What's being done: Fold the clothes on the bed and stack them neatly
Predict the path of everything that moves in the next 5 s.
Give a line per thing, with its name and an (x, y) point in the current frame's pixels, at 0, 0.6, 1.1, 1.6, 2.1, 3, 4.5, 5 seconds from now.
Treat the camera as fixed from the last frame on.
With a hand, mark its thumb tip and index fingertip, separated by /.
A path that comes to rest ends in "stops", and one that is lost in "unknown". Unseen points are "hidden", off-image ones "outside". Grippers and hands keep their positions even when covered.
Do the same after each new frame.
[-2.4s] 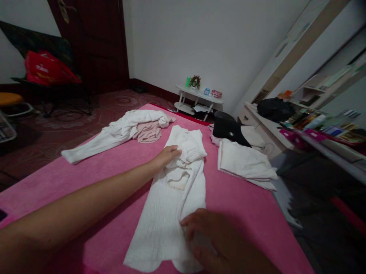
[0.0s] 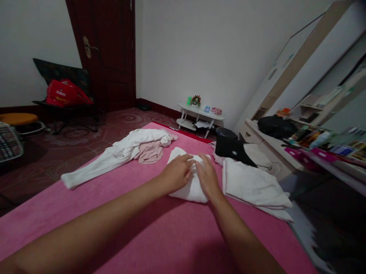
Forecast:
white top with decorative buttons: (189, 177) (187, 177) (186, 177) (205, 146) (198, 183) (193, 179) (259, 154) (256, 169)
left hand: (189, 171)/(194, 163) (191, 175)/(191, 166) (177, 159)/(175, 149) (191, 147)/(189, 129) (179, 176)/(192, 175) (183, 218)/(189, 197) (208, 223)/(217, 220) (209, 222)/(217, 216)
right hand: (199, 164)/(198, 155) (188, 167)/(190, 161) (198, 162)/(210, 156) (220, 157)/(224, 143) (215, 177)/(208, 168) (198, 189)/(205, 176) (268, 160)/(263, 150) (269, 182)/(263, 169)

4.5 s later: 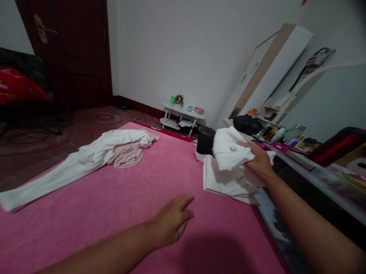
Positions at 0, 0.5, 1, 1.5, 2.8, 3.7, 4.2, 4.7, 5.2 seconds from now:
white top with decorative buttons: (232, 150) (231, 163) (231, 166) (230, 170) (235, 172) stops
white sleeveless top: (91, 154) (91, 154) (91, 154) (91, 154) (91, 150) (148, 182) (146, 183) (167, 182) (182, 229)
left hand: (188, 220)/(196, 216) (189, 219)/(197, 212) (189, 219)/(197, 211) (189, 220)/(196, 210) (118, 140)/(111, 137) (173, 226)/(179, 199) (171, 226)/(174, 202) (149, 191)/(150, 174) outside
right hand: (239, 155)/(235, 146) (241, 173)/(236, 163) (238, 161)/(233, 153) (222, 161)/(222, 155) (172, 186)/(168, 179) (196, 174)/(190, 173) (177, 184)/(175, 178) (193, 176)/(202, 166) (197, 171)/(201, 164)

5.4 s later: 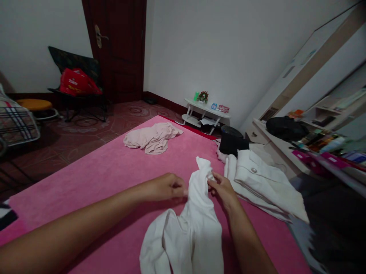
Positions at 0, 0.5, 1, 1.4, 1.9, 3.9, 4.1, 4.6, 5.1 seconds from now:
white sleeveless top: (194, 228) (192, 228) (193, 205) (193, 202) (187, 225) (186, 190) (187, 191) (186, 203) (179, 206)
left hand: (189, 197)/(185, 202) (180, 183)/(187, 182) (183, 164)/(190, 169) (171, 146)/(169, 146) (158, 163)/(155, 161) (147, 229)/(161, 216) (148, 234)/(168, 211) (148, 256)/(158, 244) (142, 268)/(144, 256)
right hand: (206, 177)/(207, 172) (196, 183)/(202, 187) (215, 174)/(213, 167) (223, 169)/(225, 165) (228, 206)/(227, 211) (229, 230)/(217, 220) (218, 240)/(204, 229) outside/(210, 256) (214, 250)/(205, 245)

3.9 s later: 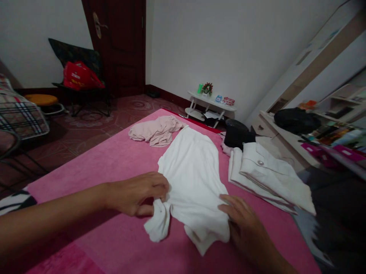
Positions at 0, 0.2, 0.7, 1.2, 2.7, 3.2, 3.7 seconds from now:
white sleeveless top: (192, 181) (192, 182) (192, 193) (186, 196) (177, 199) (189, 186) (198, 165)
left hand: (155, 216)/(168, 205) (156, 221)/(174, 200) (157, 240)/(165, 230) (152, 250)/(153, 240) (193, 224)/(216, 232) (204, 244)/(205, 243) (176, 189)/(184, 169)
right hand: (234, 219)/(222, 210) (223, 228)/(209, 218) (226, 268)/(216, 242) (220, 237)/(210, 233) (190, 161)/(189, 150) (192, 150)/(188, 149) (206, 177)/(208, 169)

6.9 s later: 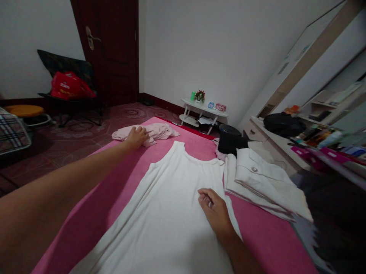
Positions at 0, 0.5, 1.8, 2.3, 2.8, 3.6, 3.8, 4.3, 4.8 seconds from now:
white sleeveless top: (174, 213) (180, 210) (180, 187) (182, 204) (175, 213) (178, 197) stops
left hand: (145, 139)/(149, 138) (174, 160)/(171, 148) (111, 254)/(142, 223) unknown
right hand: (202, 197)/(199, 194) (208, 169)/(220, 159) (230, 228)/(219, 218) outside (202, 209)/(195, 191) (194, 149)/(196, 147) (185, 141)/(184, 137) (174, 143)/(174, 141) unknown

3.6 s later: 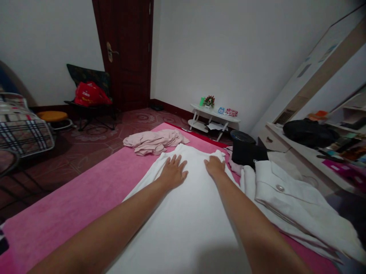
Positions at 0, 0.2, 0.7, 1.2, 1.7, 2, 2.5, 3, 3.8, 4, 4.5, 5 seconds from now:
white sleeveless top: (189, 213) (188, 210) (188, 212) (189, 211) (189, 212) (192, 210) (192, 208) (187, 220) (187, 220) (187, 220) (179, 224) (188, 215)
left hand: (187, 171)/(186, 161) (187, 171)/(186, 161) (187, 171)/(186, 161) (186, 171)/(185, 159) (186, 170)/(184, 159) (186, 170)/(184, 160) (186, 170)/(184, 160) (187, 171)/(184, 160) (173, 201)/(178, 182) (150, 212)/(159, 189) (110, 232)/(127, 198) outside/(121, 266)
right hand: (206, 159)/(208, 156) (196, 149)/(195, 145) (184, 151)/(184, 148) unknown

